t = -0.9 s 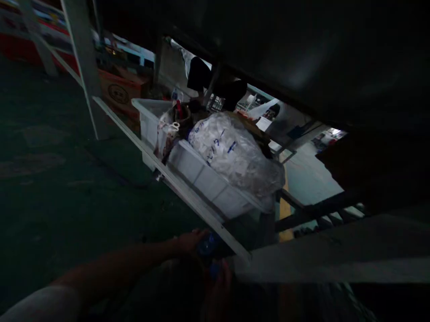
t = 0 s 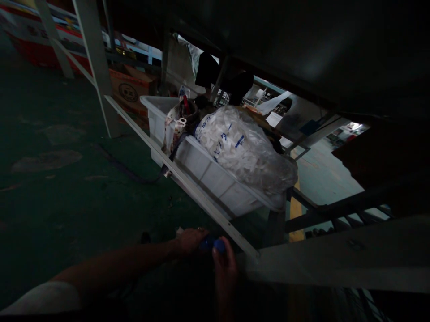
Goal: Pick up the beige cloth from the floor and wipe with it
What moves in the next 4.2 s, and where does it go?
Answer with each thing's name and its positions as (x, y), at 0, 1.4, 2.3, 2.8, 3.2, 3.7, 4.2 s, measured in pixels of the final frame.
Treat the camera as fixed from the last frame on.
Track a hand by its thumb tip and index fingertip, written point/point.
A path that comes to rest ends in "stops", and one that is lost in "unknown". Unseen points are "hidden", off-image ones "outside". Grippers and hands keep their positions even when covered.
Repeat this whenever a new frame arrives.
clear blue plastic bottle: (206, 244) (194, 250) (193, 251) (192, 252) (192, 250) (188, 252) (187, 252)
blue bottle cap: (219, 245) (202, 236) (201, 241) (199, 244) (202, 240) (217, 228) (222, 216)
left hand: (206, 253)/(211, 237) (202, 253)/(205, 230) (200, 255)/(203, 234) (199, 255)/(205, 237) (198, 254)/(202, 236) (194, 257)/(199, 239) (199, 251)/(201, 235)
right hand: (216, 249)/(221, 240) (219, 239)/(218, 223) (204, 243)/(196, 234) (206, 246)/(195, 237) (202, 244)/(198, 234) (216, 233)/(210, 223) (216, 221)/(221, 205)

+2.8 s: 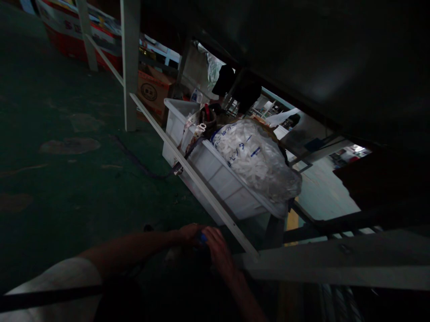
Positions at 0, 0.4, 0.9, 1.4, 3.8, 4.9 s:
clear blue plastic bottle: (199, 243) (199, 242) (200, 244) (204, 247) hidden (208, 242)
blue bottle cap: (203, 238) (206, 236) (223, 225) (227, 216) stops
left hand: (201, 249)/(207, 233) (201, 248)/(205, 232) (198, 249)/(203, 234) (204, 244)/(206, 230) (195, 252)/(192, 249) (194, 250)/(200, 220)
right hand: (210, 241)/(201, 231) (207, 238)/(203, 229) (222, 229)/(217, 219) (222, 219)/(228, 206) (192, 235)/(189, 232) (211, 244)/(213, 241)

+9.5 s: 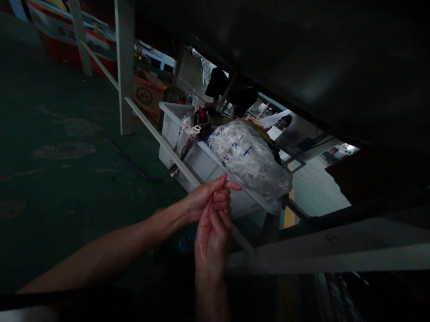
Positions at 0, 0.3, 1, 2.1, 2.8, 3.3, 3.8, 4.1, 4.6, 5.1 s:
left hand: (228, 173)/(239, 187) (220, 173)/(223, 179) (219, 184)/(226, 188) (220, 182)/(224, 188) (237, 204)/(234, 182) (234, 197)/(232, 202) (240, 198)/(257, 198) (249, 260)/(258, 207) (246, 253)/(262, 218) (239, 242)/(263, 229)
right hand: (214, 205)/(213, 192) (200, 205)/(198, 190) (211, 207)/(212, 188) (211, 211)/(206, 194) unknown

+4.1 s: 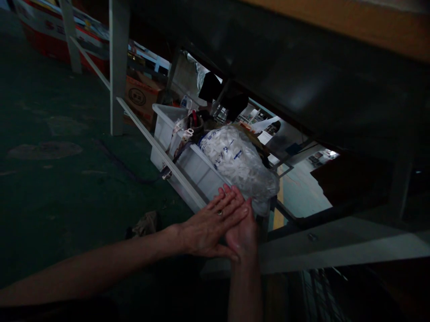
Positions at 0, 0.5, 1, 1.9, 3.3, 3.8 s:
left hand: (239, 262)/(248, 209) (236, 255)/(251, 220) (229, 244)/(252, 231) (214, 191)/(237, 203) (202, 179)/(224, 188) (189, 209)/(191, 202)
right hand: (250, 198)/(236, 191) (245, 208)/(237, 205) (242, 209)/(236, 212) (237, 203)/(230, 201) (186, 243)/(182, 243) (215, 217)/(218, 209)

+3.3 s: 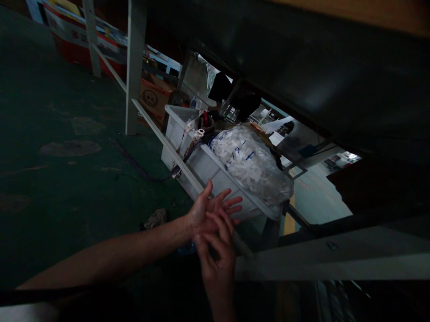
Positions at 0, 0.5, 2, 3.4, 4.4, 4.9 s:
clear blue plastic bottle: (186, 248) (186, 248) (191, 245) (193, 242) hidden hidden
blue bottle cap: hidden (224, 217) (201, 237) (200, 233) hidden hidden
beige cloth: (156, 219) (156, 219) (156, 219) (156, 219) (159, 229) (152, 234)
left hand: (214, 178)/(234, 188) (199, 207)/(201, 200) (198, 249)/(201, 232) (196, 251)/(201, 226) (174, 221)/(178, 210) (166, 220)/(165, 214)
right hand: (197, 240)/(193, 240) (225, 217)/(227, 209) (202, 243)/(202, 232) (201, 234)/(203, 227) unknown

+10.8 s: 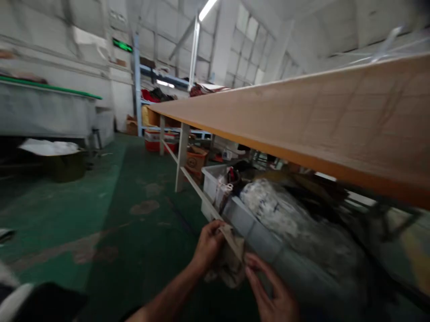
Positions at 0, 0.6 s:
left hand: (235, 230)/(232, 232) (226, 230)/(230, 229)
right hand: (251, 271)/(250, 260) (299, 268)/(297, 250)

